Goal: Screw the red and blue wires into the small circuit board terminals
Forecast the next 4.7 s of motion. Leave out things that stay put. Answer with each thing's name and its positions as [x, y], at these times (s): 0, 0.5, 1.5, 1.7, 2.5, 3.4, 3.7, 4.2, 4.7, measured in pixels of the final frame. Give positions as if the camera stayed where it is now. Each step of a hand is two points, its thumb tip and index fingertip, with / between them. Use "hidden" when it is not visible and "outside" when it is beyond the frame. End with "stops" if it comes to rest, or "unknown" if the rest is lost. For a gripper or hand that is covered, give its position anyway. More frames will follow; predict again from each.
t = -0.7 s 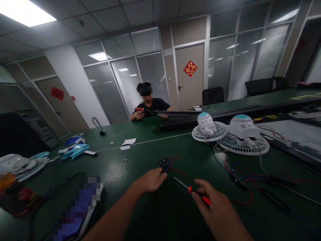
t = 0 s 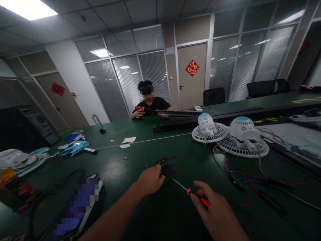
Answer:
orange and black screwdriver: [191, 193] [192, 194] [193, 195] [194, 195] outside [219, 190] [193, 187] [182, 186] [182, 175]
small circuit board with red and blue wires: [271, 202] [271, 202] [271, 202] [271, 202] hidden hidden [180, 187] [153, 196] [161, 200]
left hand: [129, 176]/[127, 175] [129, 170]/[130, 170] [127, 172]/[129, 169] [127, 173]/[129, 170] [136, 202]/[132, 214] [138, 204]/[135, 216] [126, 187]/[131, 200] [120, 190]/[128, 194] [133, 208]/[133, 206]
right hand: [160, 192]/[156, 184] [159, 192]/[156, 184] [159, 191]/[156, 183] [159, 191]/[156, 183] [216, 183]/[215, 178] unknown

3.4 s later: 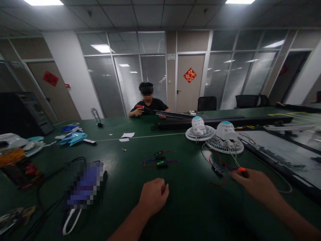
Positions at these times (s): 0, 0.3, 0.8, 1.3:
orange and black screwdriver: [193, 171] [175, 169] [167, 169] [168, 159]
small circuit board with red and blue wires: hidden [165, 171] [143, 176] [149, 179]
left hand: [133, 185]/[129, 193] [124, 170]/[127, 181] [118, 172]/[125, 176] [129, 187]/[129, 185]

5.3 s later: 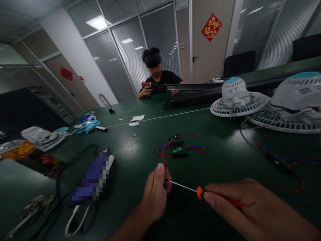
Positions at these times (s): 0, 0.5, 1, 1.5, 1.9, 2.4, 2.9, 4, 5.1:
orange and black screwdriver: hidden [209, 199] [205, 191] [204, 187] [204, 187] [205, 189] [206, 190] [207, 190] hidden

